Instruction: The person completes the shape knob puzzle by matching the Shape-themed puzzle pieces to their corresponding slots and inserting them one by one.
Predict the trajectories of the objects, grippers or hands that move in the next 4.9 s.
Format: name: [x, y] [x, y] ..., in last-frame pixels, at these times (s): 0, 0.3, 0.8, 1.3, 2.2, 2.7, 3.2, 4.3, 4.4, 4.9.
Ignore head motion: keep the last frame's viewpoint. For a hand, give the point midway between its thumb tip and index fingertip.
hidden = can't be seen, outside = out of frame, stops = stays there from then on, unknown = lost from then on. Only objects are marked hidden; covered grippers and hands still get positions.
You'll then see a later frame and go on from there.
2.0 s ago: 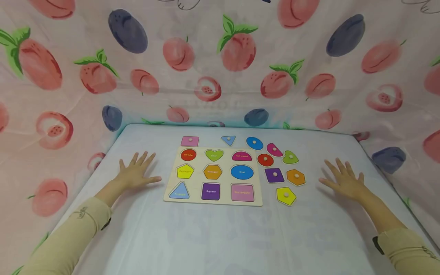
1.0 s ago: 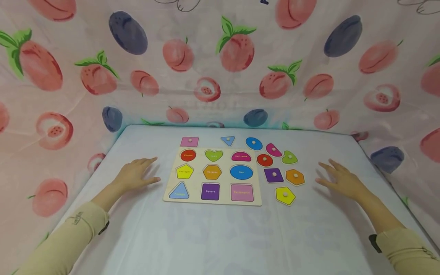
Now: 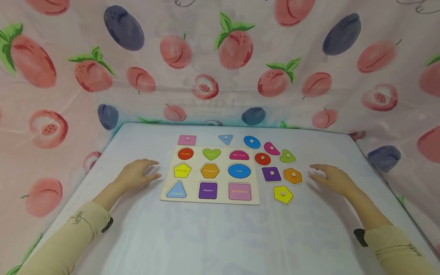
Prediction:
left hand: [161, 170] [162, 170] [169, 176] [169, 181] [172, 179] [171, 178] unknown
right hand: [309, 171] [304, 171] [292, 171] [278, 168] [261, 157] [261, 155] [262, 156] [262, 155] [262, 155] [259, 152]

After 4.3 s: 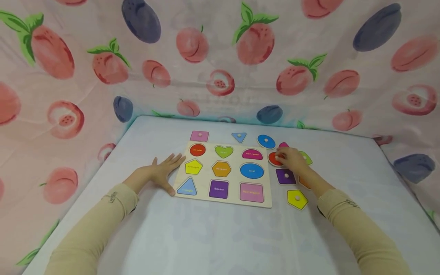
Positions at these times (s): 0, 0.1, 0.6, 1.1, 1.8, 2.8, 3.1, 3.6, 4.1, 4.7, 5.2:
red circle puzzle piece: [276, 159] [276, 159] [274, 156] [261, 153] [238, 149] [199, 148] stops
right hand: [276, 157] [276, 156] [274, 153] [261, 151] [237, 148] [200, 147] [197, 147] [196, 148] [197, 149] [198, 149] [205, 148]

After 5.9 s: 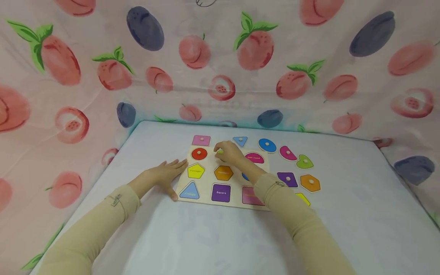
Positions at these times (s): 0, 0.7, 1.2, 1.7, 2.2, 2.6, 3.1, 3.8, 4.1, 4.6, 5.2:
right hand: [216, 154] [236, 157] [261, 160] [278, 160] [296, 159] [307, 158] [309, 161] [306, 162] [306, 161] [305, 159] [301, 159]

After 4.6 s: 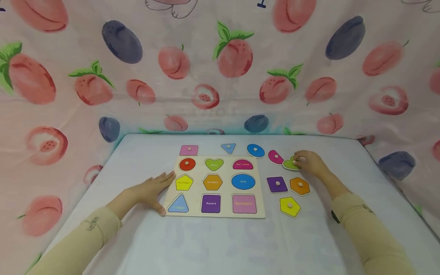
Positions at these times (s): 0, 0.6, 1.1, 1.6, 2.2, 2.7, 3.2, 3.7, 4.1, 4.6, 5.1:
green heart puzzle piece: [291, 164] [286, 164] [277, 164] [269, 162] [254, 162] [237, 162] [225, 160] [216, 162] [213, 163] stops
right hand: [293, 162] [289, 162] [279, 161] [272, 161] [257, 161] [241, 160] [228, 159] [220, 159] [216, 160] stops

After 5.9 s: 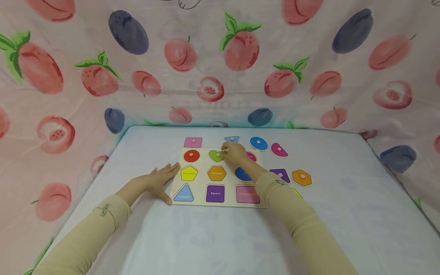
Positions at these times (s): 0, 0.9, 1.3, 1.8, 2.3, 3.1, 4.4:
right hand: [222, 152] [239, 155] [248, 157] [259, 156] [274, 150] [278, 148] [280, 150]

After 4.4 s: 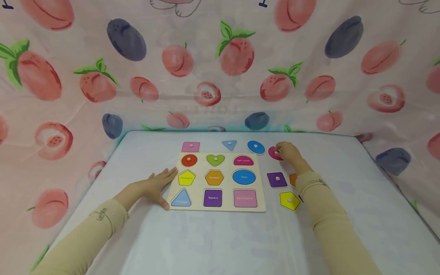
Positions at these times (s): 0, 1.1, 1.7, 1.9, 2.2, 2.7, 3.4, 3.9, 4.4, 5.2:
magenta semicircle puzzle piece: [276, 154] [275, 154] [270, 155] [268, 155] [265, 156] [261, 159] [251, 158] [243, 159] stops
right hand: [277, 153] [277, 153] [273, 154] [272, 155] [269, 155] [264, 158] [254, 158] [246, 158] stops

